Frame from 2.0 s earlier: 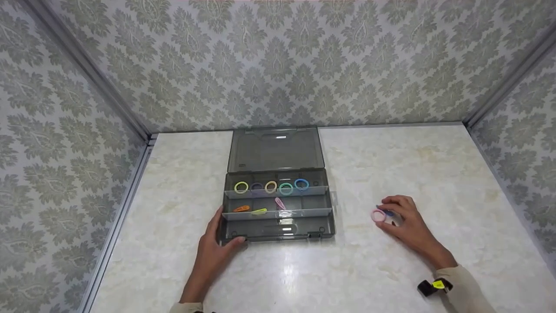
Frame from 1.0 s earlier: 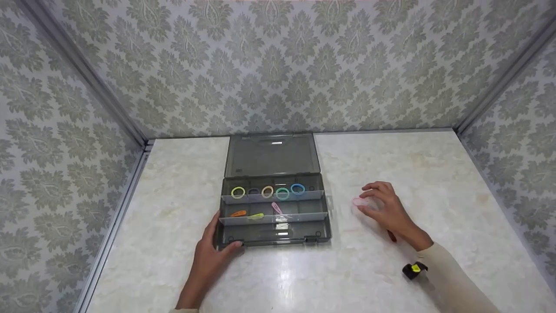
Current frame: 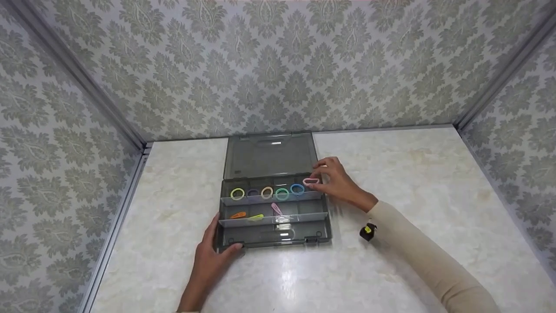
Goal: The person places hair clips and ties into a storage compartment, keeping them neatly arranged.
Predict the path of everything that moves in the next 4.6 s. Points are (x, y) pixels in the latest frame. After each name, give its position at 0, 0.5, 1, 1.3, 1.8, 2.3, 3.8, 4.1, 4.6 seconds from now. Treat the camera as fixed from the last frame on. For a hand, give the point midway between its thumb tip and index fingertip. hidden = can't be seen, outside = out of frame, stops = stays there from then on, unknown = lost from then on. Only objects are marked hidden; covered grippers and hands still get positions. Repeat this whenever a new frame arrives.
blue hair clip: (380, 214) (380, 214) (380, 214) (380, 214) (380, 214) (379, 213) (360, 200) (346, 195) (324, 194)
right hand: (306, 181) (305, 181) (332, 182) (356, 193) (377, 208) (379, 213) (360, 200) (346, 197) (323, 195)

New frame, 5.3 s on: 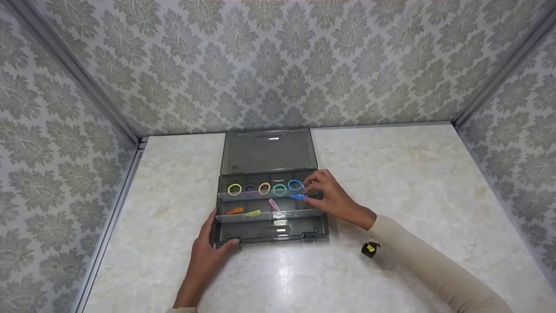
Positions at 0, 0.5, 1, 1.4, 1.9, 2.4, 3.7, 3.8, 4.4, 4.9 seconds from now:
blue hair clip: (299, 197) (291, 203) (296, 207) (301, 208) stops
dark red hair clip: (389, 229) (389, 229) (389, 229) (389, 229) (389, 229) (389, 229) (390, 228) (390, 228) (388, 226) (376, 215)
right hand: (299, 196) (292, 202) (292, 201) (304, 195) (334, 194) (361, 203) (381, 226) (382, 226) (380, 224) (369, 215)

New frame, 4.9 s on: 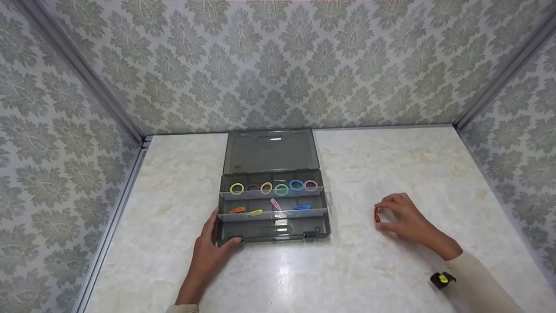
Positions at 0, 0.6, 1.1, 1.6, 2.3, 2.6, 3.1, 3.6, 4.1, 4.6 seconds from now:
dark red hair clip: (377, 216) (356, 197) (335, 191) (317, 192) (297, 199) (292, 202) (287, 204) stops
right hand: (370, 215) (351, 196) (328, 192) (310, 191) (292, 199) (287, 201) (281, 203) (284, 202) (308, 194) (336, 194)

